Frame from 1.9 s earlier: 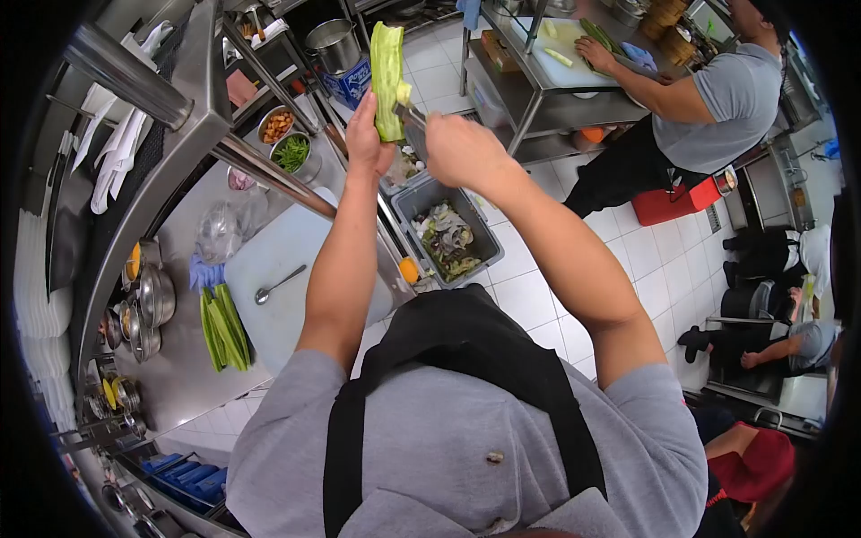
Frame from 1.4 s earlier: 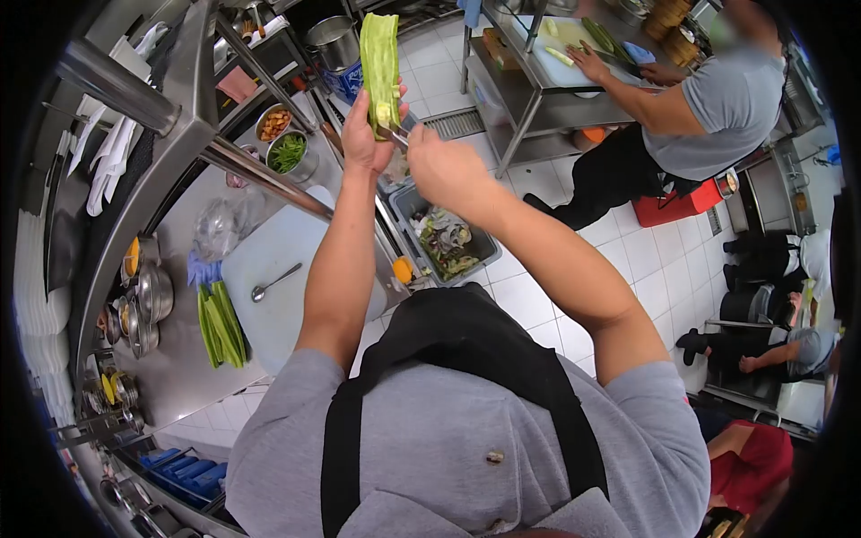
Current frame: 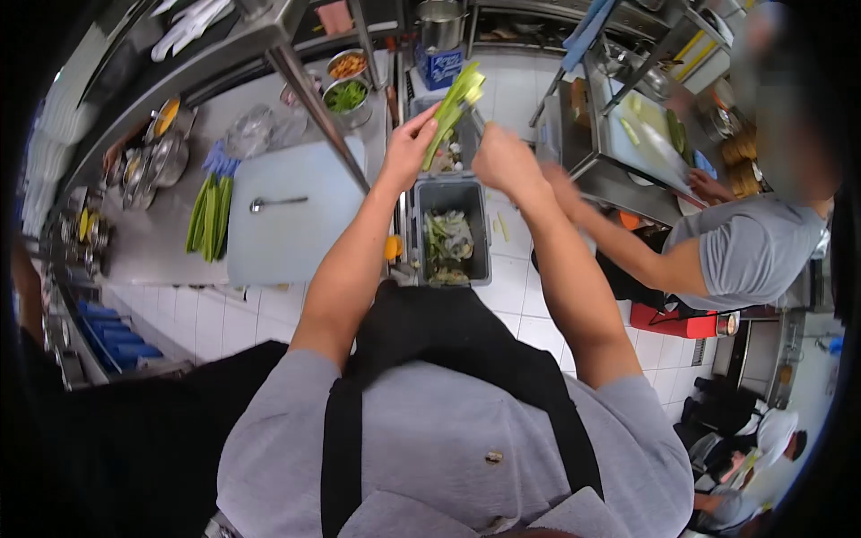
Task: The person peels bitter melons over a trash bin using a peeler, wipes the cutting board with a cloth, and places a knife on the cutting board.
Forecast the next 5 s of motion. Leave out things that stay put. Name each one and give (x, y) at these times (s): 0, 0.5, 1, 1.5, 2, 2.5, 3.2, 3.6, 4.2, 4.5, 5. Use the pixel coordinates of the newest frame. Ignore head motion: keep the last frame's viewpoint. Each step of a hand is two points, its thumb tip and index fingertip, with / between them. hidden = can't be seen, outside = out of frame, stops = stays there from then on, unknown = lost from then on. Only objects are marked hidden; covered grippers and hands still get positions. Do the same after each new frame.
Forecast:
peeled green melon half: (451, 112) (434, 128) (265, 271) (207, 208) (206, 215) stops
metal peeler: (476, 118) (467, 186) (480, 254) (298, 264) (195, 291) (371, 337) (210, 299) (119, 214) hidden hidden hidden
left hand: (437, 120)/(441, 105) (423, 138)/(423, 126) (256, 294)/(250, 278) (211, 232)/(201, 220) (205, 296)/(210, 293) (353, 359)/(364, 314) (263, 334)/(271, 274) (126, 211)/(119, 206) (143, 173)/(132, 178) (183, 203)/(174, 184) (309, 243)/(319, 211)
right hand: (483, 152)/(491, 143) (489, 220)/(488, 203) (477, 265)/(482, 258) (296, 285)/(298, 266) (191, 307)/(192, 284) (409, 306)/(403, 306) (117, 260)/(126, 231) (279, 334)/(286, 323) (288, 241)/(292, 234) (490, 67)/(486, 61) (484, 25)/(478, 30)

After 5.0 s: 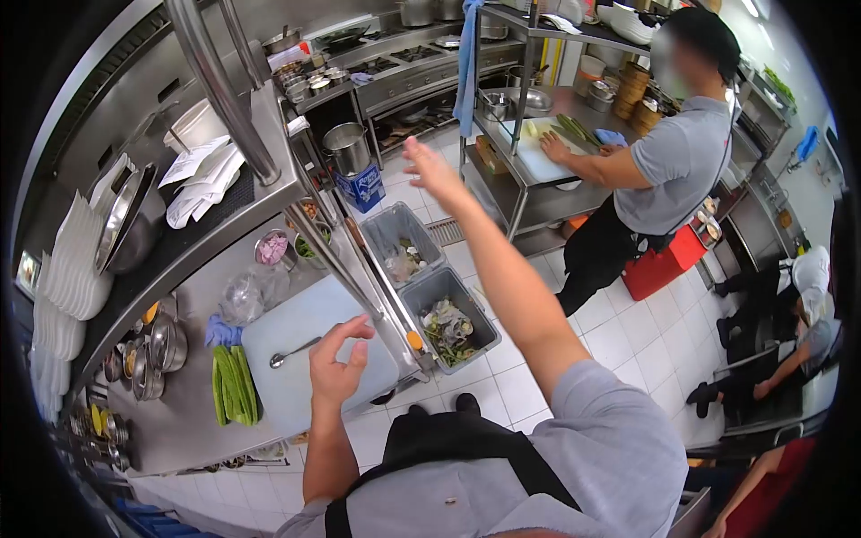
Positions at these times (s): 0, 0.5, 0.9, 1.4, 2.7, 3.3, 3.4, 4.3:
orange-handled knife: (406, 327) (406, 327) (406, 327) (406, 327) (423, 335) (419, 330) (395, 335) (195, 304)
small blue cloth: (222, 331) (222, 331) (222, 331) (222, 331) (222, 331) (222, 331) (222, 331) (203, 320)
long blue towel: (467, 67) (467, 67) (470, 57) (457, 47) (452, 80) (452, 80) (452, 80) hidden
left hand: (365, 343)/(363, 317) (466, 230)/(465, 188) (432, 127)/(422, 117) (461, 47)/(451, 52) (450, 511)/(442, 508) (283, 441)/(270, 434) (250, 413)/(238, 404) (191, 314)/(199, 316)
right hand: (413, 139)/(404, 143) (454, 90)/(457, 95) (429, 62)/(433, 68) (428, 90)/(430, 93) (417, 363)/(425, 354) (455, 346)/(425, 332) (441, 370)/(418, 352) (203, 336)/(207, 330)

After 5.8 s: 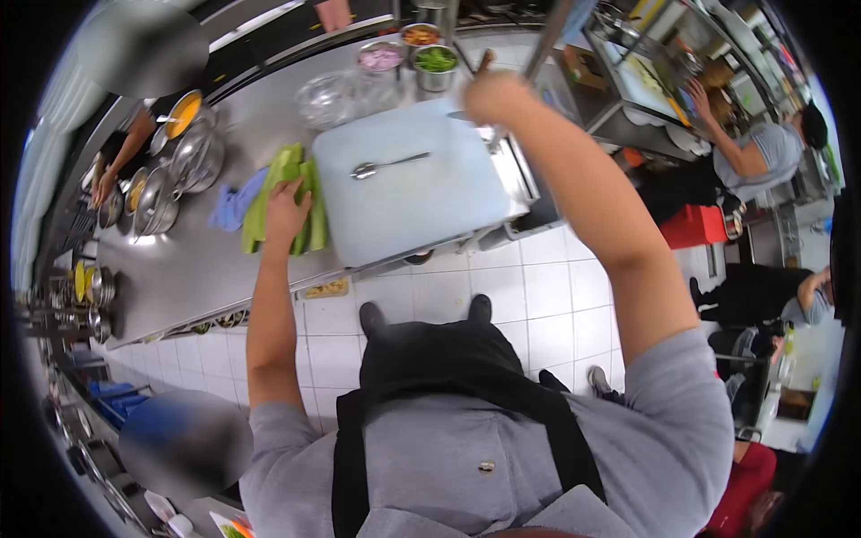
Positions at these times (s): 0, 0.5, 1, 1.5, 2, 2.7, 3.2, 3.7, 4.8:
orange-handled knife: (474, 117) (472, 192) (433, 160) (425, 153) (425, 153) (463, 144) (492, 122) (462, 141) (464, 147)
small blue cloth: (237, 202) (237, 202) (237, 202) (237, 202) (237, 202) (253, 170) (443, 146) (490, 196) (390, 180)
metal spoon: (387, 164) (389, 180) (410, 243) (229, 239) (190, 155) hidden hidden hidden hidden
left hand: (307, 197)/(299, 179) (387, 191)/(380, 187) (392, 258)/(387, 252) (243, 235)/(256, 239) (193, 169)/(189, 171) (242, 168)/(235, 162) (457, 163)/(456, 159) (486, 202)/(480, 197) (368, 156)/(390, 155)
right hand: (477, 125)/(487, 114) (488, 233)/(489, 212) (420, 228)/(404, 210) (256, 263)/(259, 263) (425, 195)/(429, 177) (495, 183)/(499, 171) (537, 164)/(536, 152) (510, 172)/(513, 162) (458, 188)/(474, 182)

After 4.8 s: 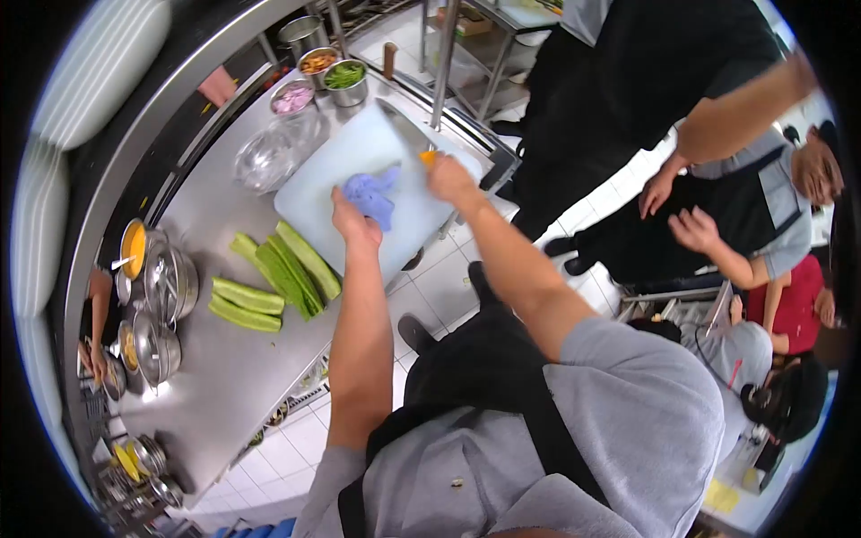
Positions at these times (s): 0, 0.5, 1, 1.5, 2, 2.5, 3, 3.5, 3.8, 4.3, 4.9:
orange-handled knife: (412, 137) (359, 151) (428, 185) (393, 132) (422, 149) (413, 144) (381, 186) (397, 128) (407, 174) (430, 181) (431, 201)
small blue cloth: (373, 195) (365, 174) (195, 277) (227, 391) stops
left hand: (338, 185)/(357, 175) (358, 151)/(364, 153) (193, 283)/(181, 287) (334, 279)/(320, 239) (418, 170)/(403, 138) (415, 167)/(397, 138) (362, 305)/(329, 329) (329, 324)/(310, 309) (338, 305)/(320, 283) (330, 308)/(316, 291) (331, 312)/(318, 293)
right hand: (428, 174)/(438, 161) (411, 172)/(405, 168) (446, 196)/(447, 216) (440, 137)/(435, 132) (465, 166)/(456, 152) (466, 153)/(455, 144) (439, 193)/(410, 174) (446, 104)/(420, 107) (438, 186)/(445, 175) (446, 186)/(462, 204) (448, 212)/(468, 230)

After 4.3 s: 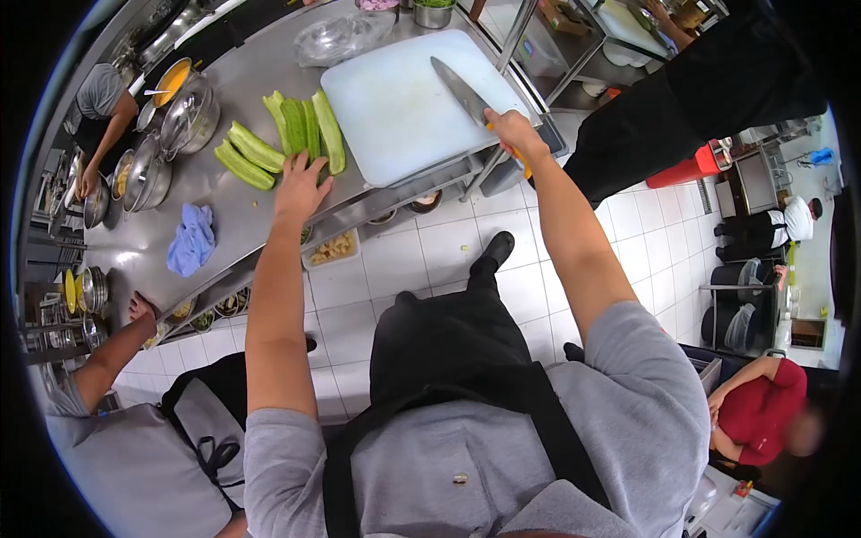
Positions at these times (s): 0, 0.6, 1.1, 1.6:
orange-handled knife: (476, 108) (470, 126) (455, 142) (496, 133)
small blue cloth: (191, 239) (191, 239) (203, 227) (405, 101)
left hand: (328, 180)/(323, 158) (327, 182)/(324, 159) (206, 223)/(194, 225) (432, 96)/(410, 90)
right hand: (491, 110)/(500, 135) (483, 134)/(496, 162) (469, 157)/(475, 188) (521, 155)/(523, 162)

